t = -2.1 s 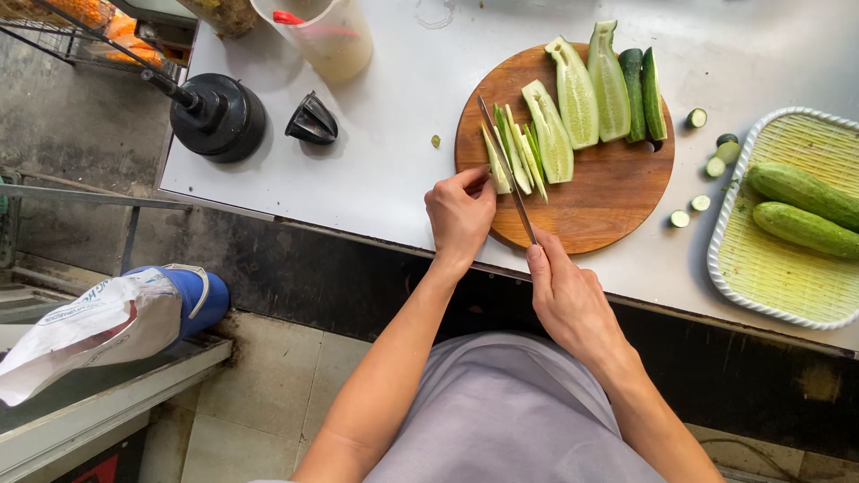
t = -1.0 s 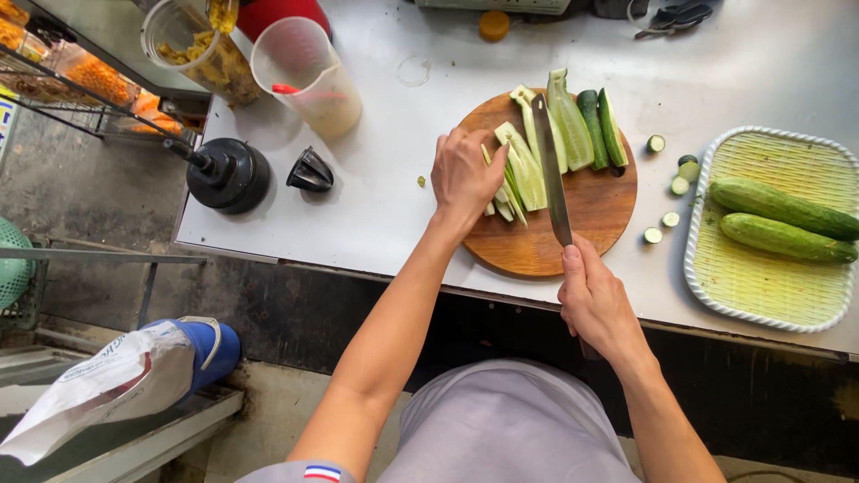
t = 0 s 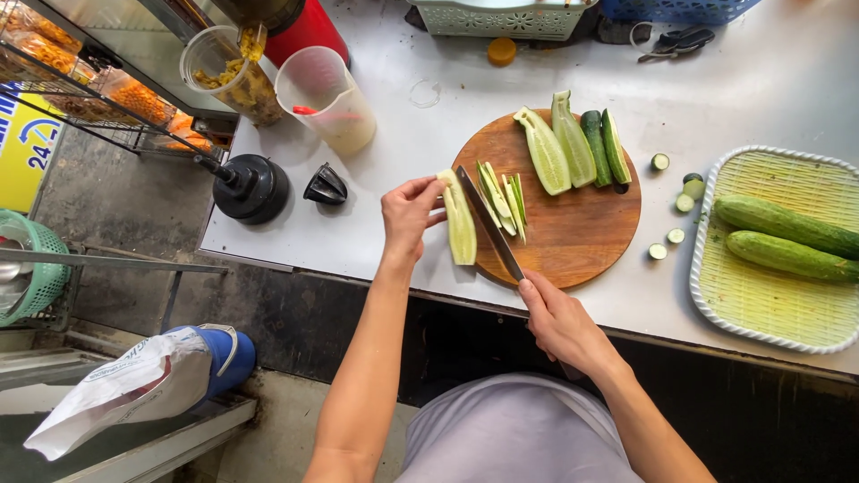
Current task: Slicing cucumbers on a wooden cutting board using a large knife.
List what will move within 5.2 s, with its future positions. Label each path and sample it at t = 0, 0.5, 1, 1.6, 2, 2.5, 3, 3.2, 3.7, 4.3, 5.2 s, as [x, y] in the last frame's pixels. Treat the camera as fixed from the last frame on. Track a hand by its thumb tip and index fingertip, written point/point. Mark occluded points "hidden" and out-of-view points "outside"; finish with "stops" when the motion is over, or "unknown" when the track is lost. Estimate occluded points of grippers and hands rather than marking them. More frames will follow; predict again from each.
large knife with wooden handle: [507, 258] [514, 239] [509, 228] [507, 221] [506, 222] [505, 217] [502, 226] [503, 230] [512, 224] [508, 244] [505, 225]
flat cucumber slab: [458, 219] [489, 225] [497, 222] stops
pile of cucumber strips: [502, 201] [518, 190] stops
left hand: [441, 181]/[442, 177] [490, 219]/[475, 195] [494, 215]/[492, 193] [493, 224]/[494, 197] [495, 218]/[494, 198] [494, 228]/[493, 200] [491, 220]/[491, 203] [490, 221]/[490, 207] [488, 222]/[488, 203] stops
right hand: [523, 285]/[520, 273] [527, 273]/[529, 257] [523, 270]/[524, 253] [517, 257]/[517, 241] [523, 260]/[520, 244] [523, 255]/[524, 243] [520, 265]/[518, 251] [520, 270]/[523, 259] [527, 263]/[526, 247] [522, 283]/[523, 271] [522, 267]/[523, 253]

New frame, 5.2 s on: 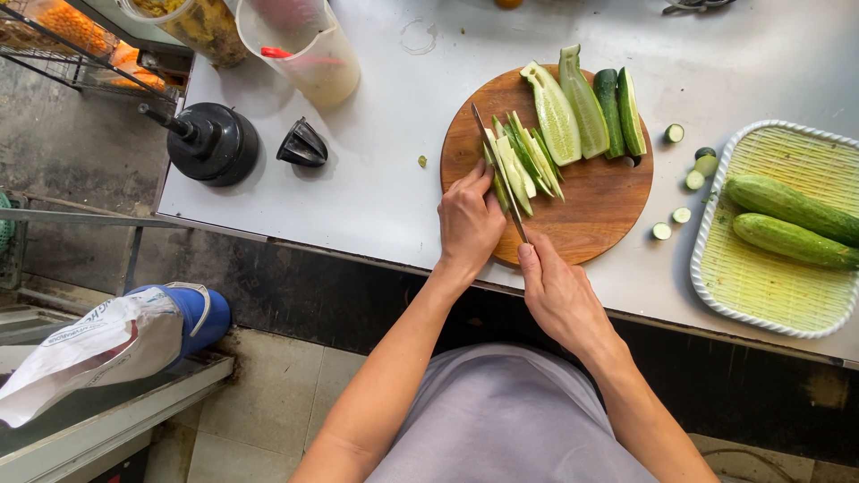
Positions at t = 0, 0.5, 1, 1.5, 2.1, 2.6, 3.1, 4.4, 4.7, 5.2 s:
large knife with wooden handle: [509, 197] [518, 198] [510, 205] [502, 188] [504, 201] [513, 198] [503, 203] [502, 211] [500, 197] [616, 205]
left hand: [489, 190]/[494, 164] [489, 195]/[487, 166] [490, 192]/[490, 162] [485, 197]/[482, 174] [485, 192]/[484, 171] [486, 196]/[485, 173] [486, 190]/[484, 173] [481, 188]/[478, 177] [481, 191]/[477, 179] [562, 105]/[530, 104]
right hand: [526, 247]/[525, 228] [531, 243]/[527, 226] [526, 251]/[525, 235] [519, 234]/[518, 217] [521, 249]/[521, 231] [526, 243]/[522, 225] [519, 252]/[519, 236] [519, 258]/[519, 238] [518, 241]/[515, 226] [617, 242]/[608, 222]

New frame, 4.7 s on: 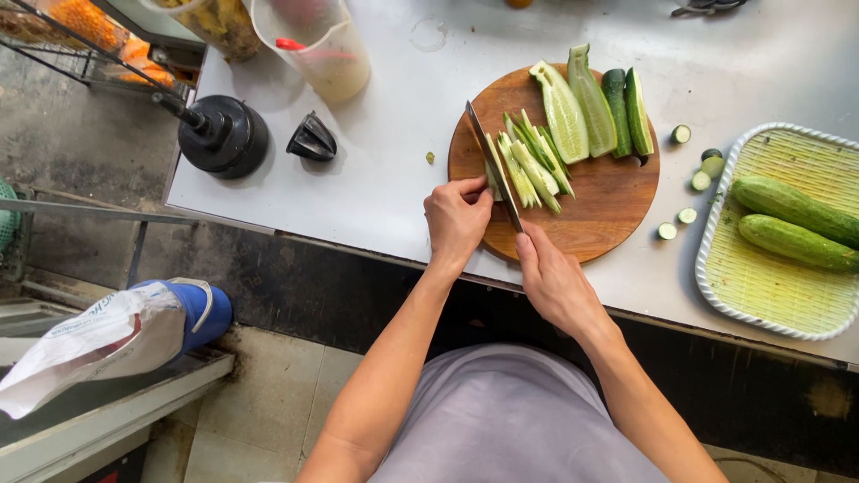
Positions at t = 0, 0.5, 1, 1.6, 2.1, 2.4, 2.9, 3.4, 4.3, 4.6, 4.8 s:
large knife with wooden handle: [506, 193] [622, 202] [636, 212] [545, 209] [521, 200] [517, 201] [519, 197] [520, 220] [521, 227] [512, 201] [515, 200]
wide cucumber slab: [562, 114] [575, 114] [583, 67] [497, 201] [497, 192] [500, 195] [500, 194] [501, 200] stops
left hand: [486, 187]/[483, 176] [570, 104]/[538, 103] [583, 51]/[557, 43] [499, 183]/[484, 165] [493, 189]/[496, 164] [493, 191]/[496, 164] [493, 194]/[494, 170] [489, 197]/[495, 167] [492, 197]/[495, 174] stops
right hand: [523, 236]/[520, 223] [622, 238]/[613, 220] [638, 251]/[626, 233] [556, 246]/[546, 230] [535, 246]/[534, 228] [530, 246]/[529, 230] [533, 236]/[527, 219] [531, 263]/[530, 247] [534, 267]/[532, 251] [526, 242]/[521, 225] [530, 249]/[529, 234]

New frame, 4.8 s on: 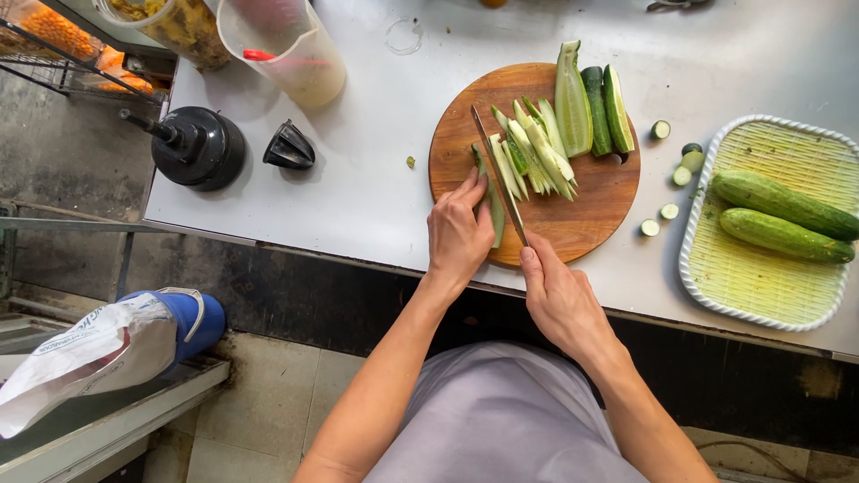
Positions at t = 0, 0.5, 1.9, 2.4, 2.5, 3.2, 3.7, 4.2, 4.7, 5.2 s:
large knife with wooden handle: [510, 200] [508, 217] [505, 204] [501, 200] [498, 200] [507, 205] [502, 200] [536, 198] [524, 210] [506, 200]
wide cucumber slab: [493, 201] [494, 206] [493, 196] [488, 201] [485, 202] [494, 193] [492, 195] [481, 158] [469, 188] [488, 179]
left hand: [484, 200]/[484, 173] [484, 204]/[486, 171] [487, 194]/[487, 164] [484, 211]/[476, 174] [480, 209]/[477, 180] [489, 197]/[491, 167] [486, 201]/[490, 167] [507, 232]/[514, 209] [468, 197]/[464, 167] [485, 192]/[484, 162]
right hand: [527, 249]/[526, 233] [523, 268]/[523, 249] [522, 255]/[522, 239] [517, 245]/[515, 231] [518, 245]/[516, 227] [524, 256]/[525, 236] [517, 253]/[520, 237] [544, 242]/[547, 224] [531, 242]/[515, 232] [522, 248]/[520, 228]

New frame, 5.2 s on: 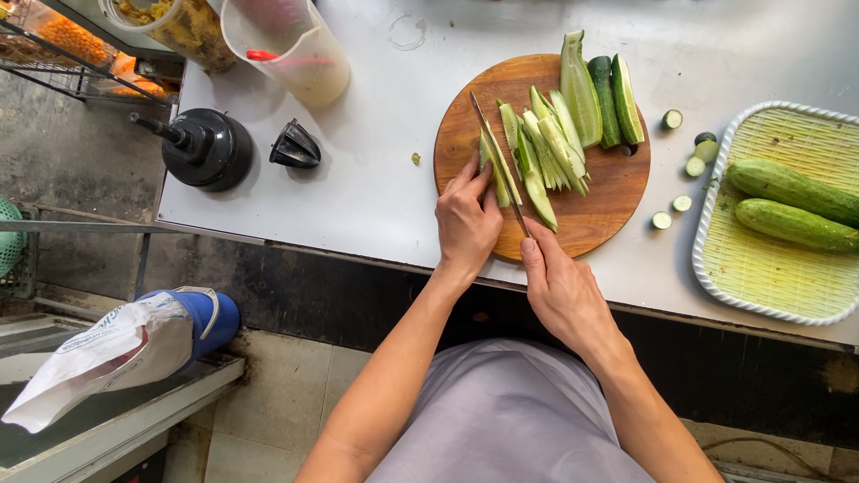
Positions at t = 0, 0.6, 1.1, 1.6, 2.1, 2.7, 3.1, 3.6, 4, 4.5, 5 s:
large knife with wooden handle: [511, 193] [510, 200] [512, 197] [513, 213] [511, 199] [509, 212] [500, 202] [512, 223] [504, 201] stops
left hand: [491, 185]/[490, 155] [489, 189]/[491, 156] [488, 193]/[491, 160] [486, 197]/[492, 160] [485, 193]/[486, 166] [484, 199]/[490, 165] [476, 195]/[479, 171] [477, 185]/[472, 164] [479, 185]/[476, 164] [476, 186]/[475, 164] [474, 185]/[470, 177]
right hand: [528, 242]/[526, 222] [527, 252]/[529, 236] [530, 245]/[527, 227] [529, 265]/[530, 245] [527, 246]/[524, 227] [522, 260]/[524, 243] [514, 244]/[510, 228] [523, 270]/[524, 250] [521, 252]/[521, 235] [515, 256]/[516, 235] [514, 244]/[513, 223]

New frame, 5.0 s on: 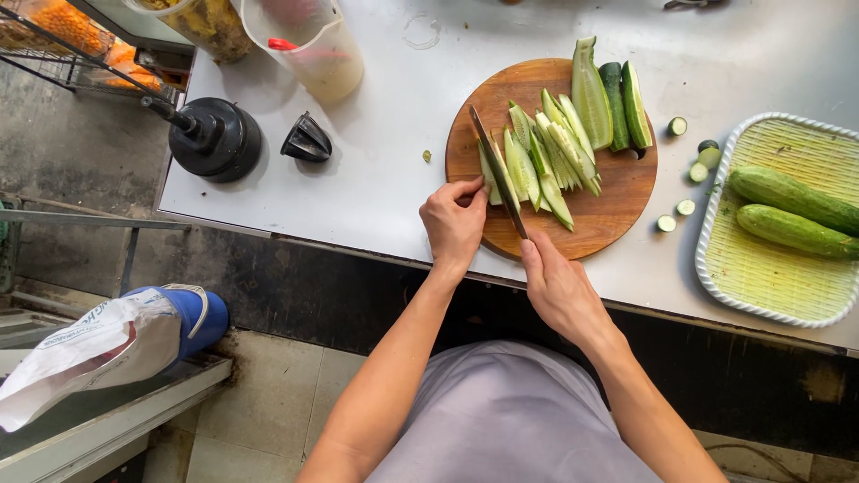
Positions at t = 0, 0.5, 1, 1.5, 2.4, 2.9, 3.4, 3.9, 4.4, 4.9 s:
large knife with wooden handle: [509, 200] [508, 201] [507, 206] [545, 189] [608, 227] [692, 284] [823, 368] [813, 360] [725, 347] [467, 294]
wide cucumber slab: [489, 176] [489, 176] [488, 176] [504, 160] hidden hidden hidden hidden hidden hidden
pile of cucumber strips: [552, 154] [552, 154] [552, 154] [566, 147] [595, 166] [647, 147] stops
longer whole cucumber: [796, 200] [796, 200] [796, 200] [796, 200] [796, 200] [796, 200] outside outside outside outside
shorter whole cucumber: [797, 232] [797, 232] [797, 232] [797, 232] [797, 232] [797, 232] outside outside outside outside
left hand: [484, 185]/[479, 177] [483, 187]/[482, 180] [483, 186]/[482, 178] [502, 188]/[501, 166] [587, 68]/[580, 56] [695, 115]/[689, 97] [824, 219]/outside [845, 192]/outside [714, 126]/[699, 114] [578, 125]/[600, 91]
right hand: [525, 242]/[522, 222] [524, 244]/[523, 231] [521, 254]/[520, 240] [556, 239]/[551, 215] [605, 277]/[603, 241] [671, 317]/[664, 292] [804, 392]/[790, 362] [797, 389]/[789, 362] [699, 379]/[690, 353] [473, 326]/[457, 311]

